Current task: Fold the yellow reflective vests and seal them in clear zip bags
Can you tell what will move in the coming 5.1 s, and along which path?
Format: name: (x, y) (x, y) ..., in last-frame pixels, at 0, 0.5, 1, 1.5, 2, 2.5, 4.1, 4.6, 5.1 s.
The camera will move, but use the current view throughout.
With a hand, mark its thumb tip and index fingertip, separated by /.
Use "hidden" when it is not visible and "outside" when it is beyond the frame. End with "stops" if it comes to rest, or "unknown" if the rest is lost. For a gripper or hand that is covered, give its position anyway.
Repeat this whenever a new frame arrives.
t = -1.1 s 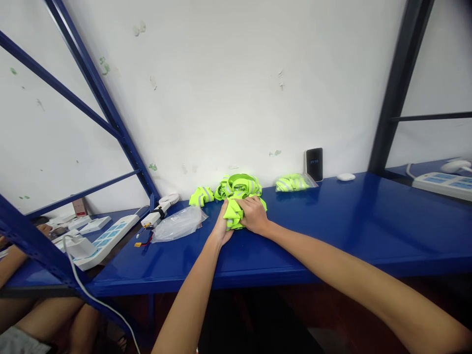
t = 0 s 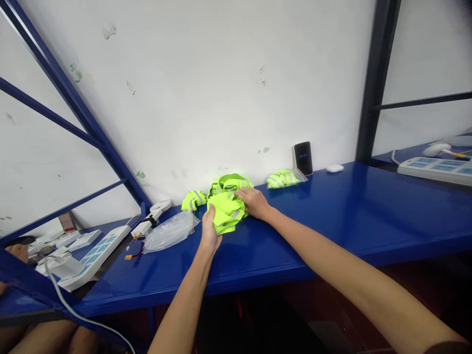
left hand: (213, 202)/(223, 200) (216, 200)/(229, 203) (209, 208)/(210, 214) (232, 212)/(222, 201) (214, 204)/(221, 204) (209, 202)/(213, 197) (223, 208)/(232, 203) (232, 215)/(227, 204) unknown
right hand: (239, 201)/(234, 195) (228, 215)/(220, 190) (225, 224)/(216, 202) (233, 210)/(232, 195) (223, 216)/(220, 193) (218, 214)/(228, 182) (222, 206)/(232, 192) unknown

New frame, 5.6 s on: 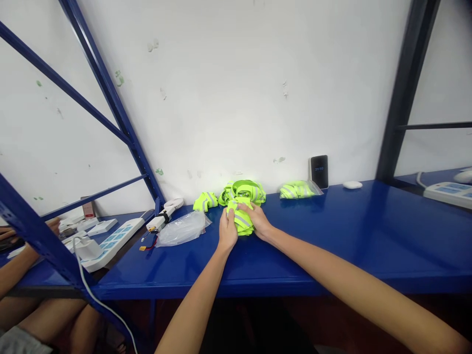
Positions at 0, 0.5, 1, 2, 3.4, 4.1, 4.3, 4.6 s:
yellow reflective vest: (241, 217) (239, 215) (236, 210) (254, 217) (256, 223) (250, 220) (247, 219) (244, 218)
clear zip bag: (183, 228) (183, 228) (183, 228) (192, 223) (225, 222) (227, 220) (227, 221) (230, 222)
left hand: (233, 209)/(237, 209) (244, 213)/(235, 205) (242, 209)/(227, 204) (204, 224)/(202, 210) (256, 237)/(250, 209) (252, 231)/(243, 204) stops

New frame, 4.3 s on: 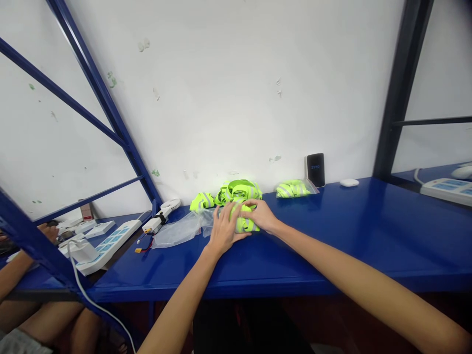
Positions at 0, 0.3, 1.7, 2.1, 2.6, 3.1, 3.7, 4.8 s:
yellow reflective vest: (242, 219) (239, 219) (227, 237) stops
clear zip bag: (221, 222) (224, 222) (230, 235) stops
left hand: (250, 231)/(241, 205) (249, 230)/(240, 206) (242, 206)/(236, 218) (238, 205)/(232, 221) (240, 210)/(240, 216) stops
right hand: (239, 212)/(241, 205) (241, 213)/(240, 207) (240, 222)/(241, 231) (242, 226)/(249, 229) (241, 229)/(250, 228) (241, 218)/(241, 220) (241, 219)/(241, 223) (242, 220)/(248, 228)

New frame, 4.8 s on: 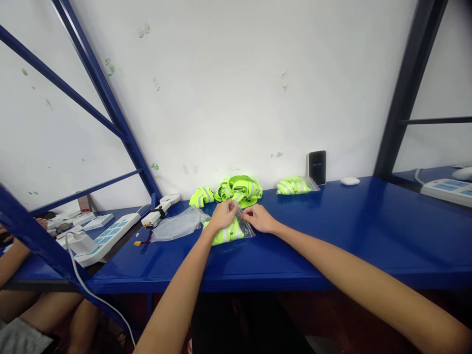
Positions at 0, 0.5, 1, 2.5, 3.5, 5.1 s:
yellow reflective vest: (226, 230) (227, 238) (240, 237) (248, 251) (251, 249) (297, 201)
clear zip bag: (230, 228) (229, 237) (239, 237) (248, 251) (252, 249) (302, 200)
yellow reflective vest: (243, 190) (243, 190) (243, 190) (243, 190) (243, 190) (236, 197)
left hand: (237, 207)/(236, 212) (242, 216)/(240, 219) (241, 210)/(240, 211) (245, 226)/(243, 230) (246, 221)/(240, 231) (226, 211)/(231, 216)
right hand: (242, 216)/(247, 224) (240, 218)/(243, 224) (244, 211)/(247, 217) (245, 223)/(245, 227) (246, 223)/(246, 229) (241, 200)/(240, 190)

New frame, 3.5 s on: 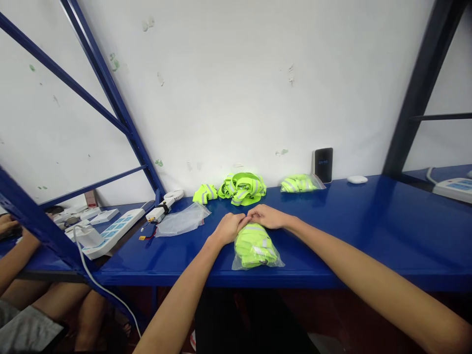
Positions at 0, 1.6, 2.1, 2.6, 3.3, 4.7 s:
yellow reflective vest: (254, 246) (303, 198) stops
clear zip bag: (256, 246) (308, 198) stops
yellow reflective vest: (246, 190) (240, 194) (236, 211) (236, 212) (241, 206) (241, 214)
left hand: (250, 218)/(244, 228) (230, 208)/(235, 213) unknown
right hand: (250, 221)/(250, 226) (244, 197)/(244, 188) (243, 216)/(239, 209) (251, 217)/(246, 197) (249, 196)/(256, 208) (255, 207)/(255, 209)

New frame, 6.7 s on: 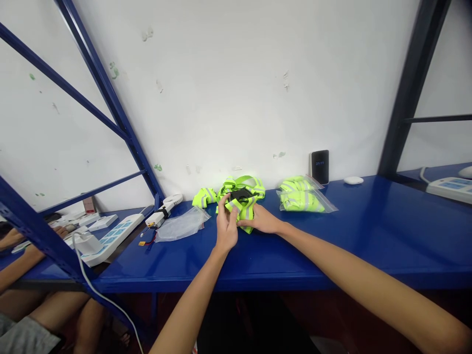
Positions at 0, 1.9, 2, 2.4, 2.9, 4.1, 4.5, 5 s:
yellow reflective vest: (240, 208) (234, 212) (234, 214) (234, 218) (234, 226) (242, 219) (238, 218) (239, 222)
left hand: (235, 208)/(228, 193) (232, 197)/(235, 198) (230, 198)/(236, 203) (226, 200)/(236, 204) (229, 206)/(239, 214) (229, 209)/(230, 205) (227, 204)/(225, 198) (231, 207)/(233, 206)

